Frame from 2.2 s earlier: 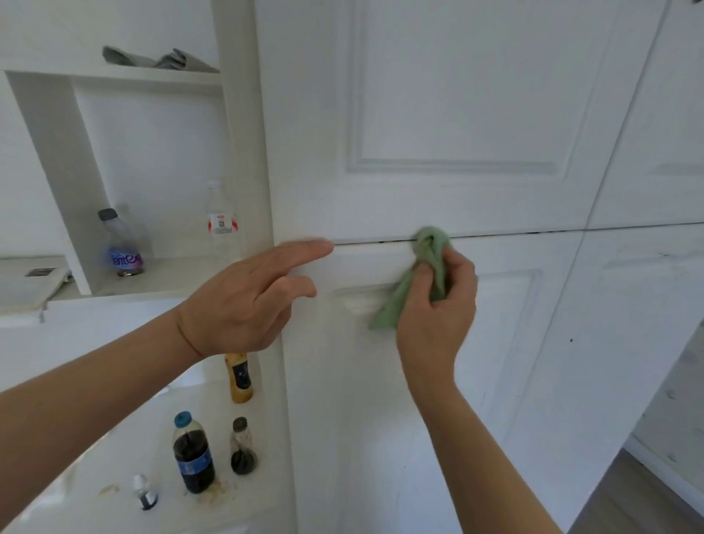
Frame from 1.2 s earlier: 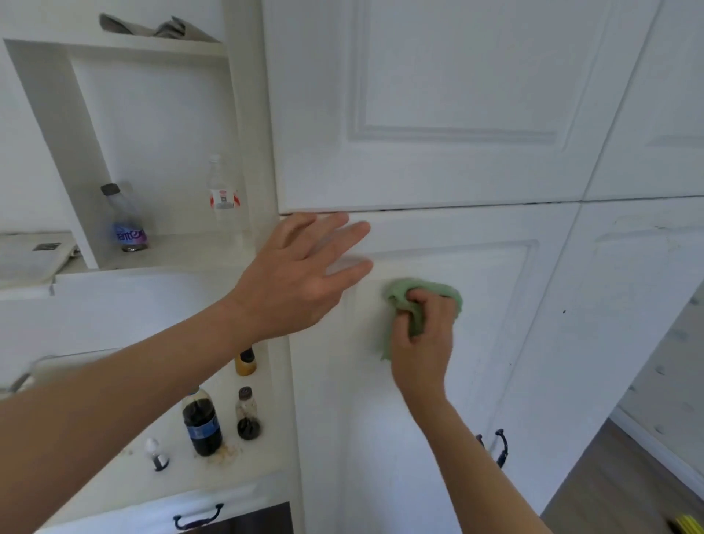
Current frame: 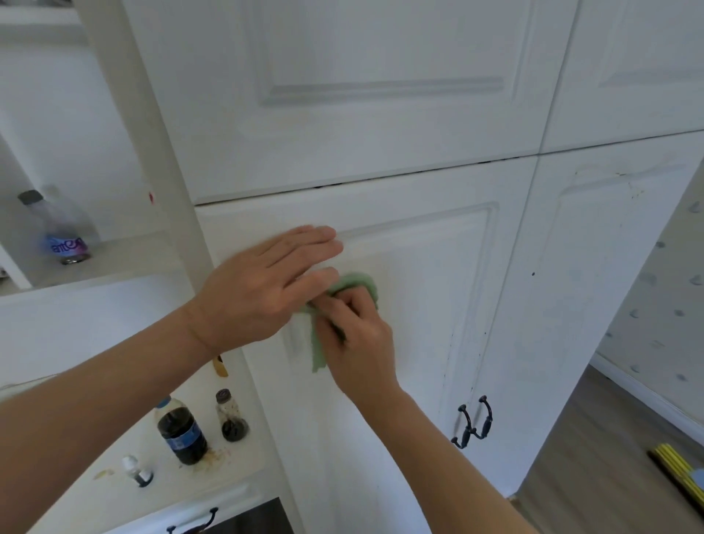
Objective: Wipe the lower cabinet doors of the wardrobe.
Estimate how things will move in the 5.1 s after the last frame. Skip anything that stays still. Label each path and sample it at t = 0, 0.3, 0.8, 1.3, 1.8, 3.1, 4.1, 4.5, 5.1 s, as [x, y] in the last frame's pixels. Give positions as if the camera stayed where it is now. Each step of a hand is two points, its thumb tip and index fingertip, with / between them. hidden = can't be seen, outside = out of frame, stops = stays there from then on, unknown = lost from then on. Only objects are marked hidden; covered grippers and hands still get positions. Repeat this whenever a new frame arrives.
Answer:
green cleaning cloth: [345, 286] [318, 358] [367, 308] [472, 271] [493, 237] [466, 320] [423, 332] [394, 348] [352, 413]
left hand: [308, 259]/[322, 262] [283, 259]/[296, 251] [309, 262]/[327, 253] [410, 253]/[415, 249] [419, 262]/[435, 249] [423, 297]/[426, 293] [378, 314]/[377, 316] [331, 338]/[347, 326] [333, 345]/[333, 348]
right hand: [328, 306]/[317, 294] [322, 376]/[309, 373] [374, 312]/[368, 304] [475, 281]/[472, 271] [497, 251]/[494, 238] [473, 329]/[468, 319] [428, 342]/[423, 330] [402, 359]/[396, 348] [362, 425]/[355, 417]

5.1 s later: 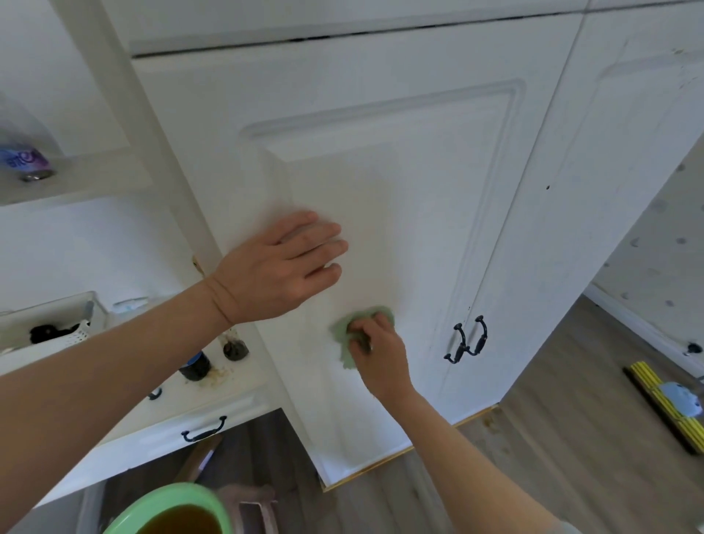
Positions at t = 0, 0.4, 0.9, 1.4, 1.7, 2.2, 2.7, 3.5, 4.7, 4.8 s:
green cleaning cloth: [348, 330] [304, 332] [302, 356] [354, 354] [465, 300] [456, 326] [476, 284] [416, 343] [355, 384] [319, 385]
left hand: [325, 257]/[326, 261] [313, 248]/[323, 242] [309, 248]/[321, 244] [368, 257]/[388, 249] [380, 254]/[394, 248] [380, 256]/[400, 245] [386, 257]/[400, 247] [385, 259]/[400, 248] [355, 297]/[361, 295] [356, 297]/[362, 295]
right hand: [358, 341]/[351, 334] [311, 345]/[305, 338] [301, 379]/[289, 376] [365, 355]/[365, 349] [467, 307]/[466, 300] [470, 325]/[468, 318] [480, 287]/[478, 286] [428, 332]/[430, 332] [363, 382]/[366, 377] [325, 385]/[329, 378]

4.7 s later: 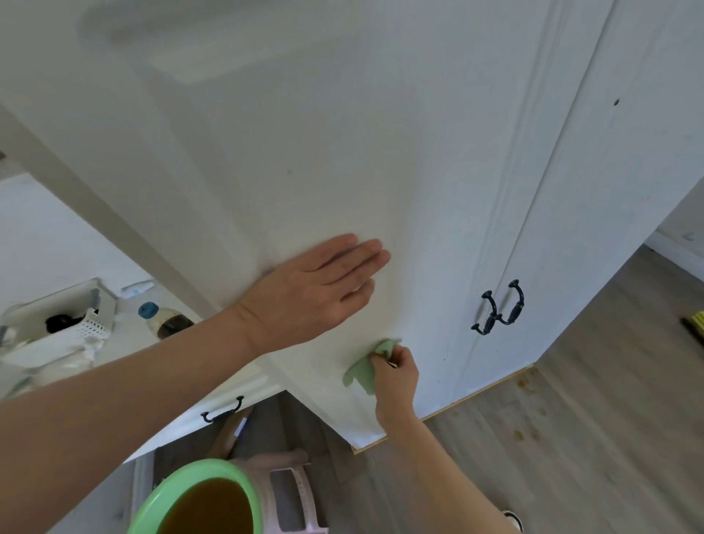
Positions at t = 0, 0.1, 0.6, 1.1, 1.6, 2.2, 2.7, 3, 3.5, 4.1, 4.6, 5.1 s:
green cleaning cloth: [366, 367] [323, 373] [295, 370] [390, 318] [526, 292] [565, 272] [649, 317] [667, 335] outside hidden outside outside
white panelled cabinet door with black handle: [374, 220] [374, 220] [374, 220] [374, 220] [374, 220] [369, 222] [406, 285] [649, 429] [627, 366] [643, 306] [476, 268] [449, 268]
left hand: [350, 275]/[359, 270] [351, 274]/[360, 270] [340, 288]/[354, 289] [329, 294]/[345, 298] [485, 303]/[478, 289] [502, 300]/[493, 305] [568, 405]/[555, 384] outside unknown
right hand: [376, 365]/[378, 359] [330, 372]/[334, 365] [314, 355]/[323, 358] [402, 303]/[406, 301] [538, 275]/[534, 268] [568, 252]/[565, 248] [630, 265]/[625, 276] [671, 286]/[651, 289] outside unknown

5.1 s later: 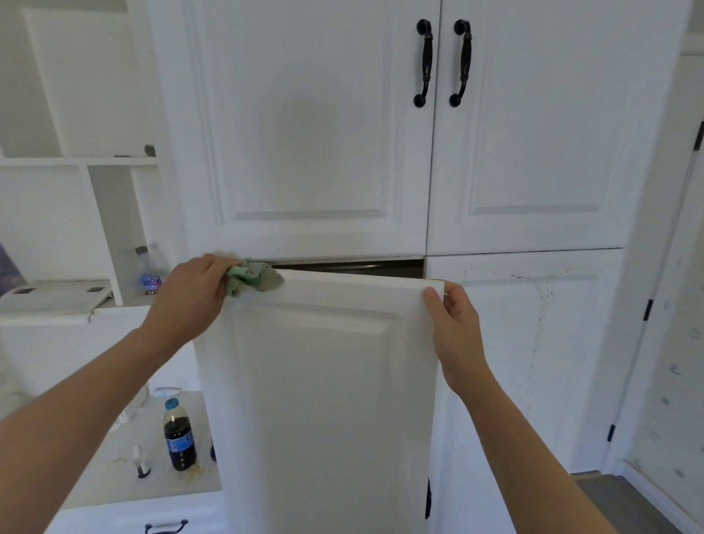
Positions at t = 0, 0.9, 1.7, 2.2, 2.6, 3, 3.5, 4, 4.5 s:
green cleaning cloth: [250, 276] [293, 250] [383, 367] [391, 399] [397, 403] [379, 419] [415, 423] [377, 459] outside
white panelled cabinet door with black handle: [330, 413] [326, 421] [316, 397] stops
left hand: [217, 280]/[228, 267] [272, 248]/[269, 239] [366, 338]/[366, 338] [376, 378]/[384, 384] [385, 387]/[381, 391] [390, 398]/[384, 399] [366, 443]/[383, 439] [352, 467]/[359, 452] [327, 493]/[342, 482]
right hand: [429, 288]/[423, 286] [426, 318]/[434, 301] [422, 316]/[426, 313] [406, 365]/[393, 371] [409, 393]/[399, 389] [390, 402]/[388, 422] [405, 439]/[409, 431] [378, 472]/[376, 459] outside

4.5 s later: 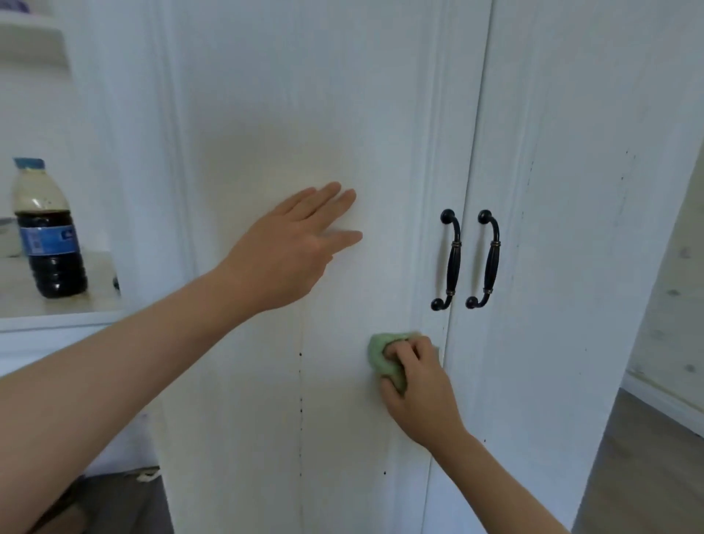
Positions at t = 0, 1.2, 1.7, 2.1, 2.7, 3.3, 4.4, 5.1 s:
green cleaning cloth: [384, 352] [254, 258] [185, 284] [163, 291] [273, 351] [385, 311] [440, 325] [395, 388]
left hand: [319, 252]/[347, 227] [255, 158]/[288, 138] [232, 155]/[262, 140] [241, 161]/[264, 149] [256, 185]/[271, 158] [342, 249]/[358, 227] [352, 267]/[368, 249] [352, 269]/[363, 255]
right hand: [386, 380]/[387, 362] [270, 278]/[259, 263] [213, 305]/[201, 294] [193, 310]/[169, 292] [293, 363]/[281, 355] [389, 324]/[381, 307] [451, 323]/[449, 308] [412, 400]/[402, 389]

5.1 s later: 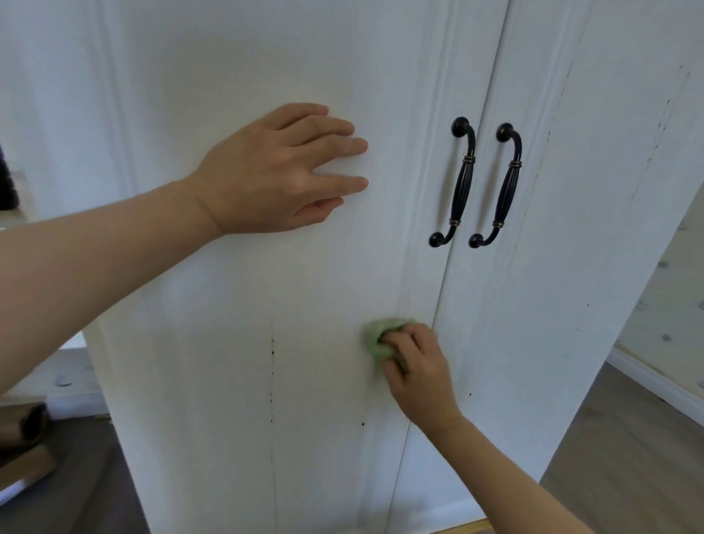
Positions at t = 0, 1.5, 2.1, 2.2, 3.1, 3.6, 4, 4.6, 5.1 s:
green cleaning cloth: [381, 336] [379, 369] [345, 294] [291, 331] [204, 345] [159, 414] [111, 374] [241, 446] [193, 433]
left hand: [338, 185]/[354, 171] [308, 230]/[327, 223] [209, 245]/[251, 227] [207, 243]/[245, 226] [203, 238]/[236, 230] [206, 235]/[233, 231] [201, 235]/[233, 231] [220, 258]/[234, 236] [206, 283]/[230, 264]
right hand: [399, 349]/[389, 337] [389, 380]/[381, 372] [351, 309]/[343, 287] [308, 347]/[294, 333] [228, 358]/[209, 345] [192, 418]/[171, 416] [147, 391]/[119, 381] [267, 455]/[246, 449] [221, 441]/[198, 435]

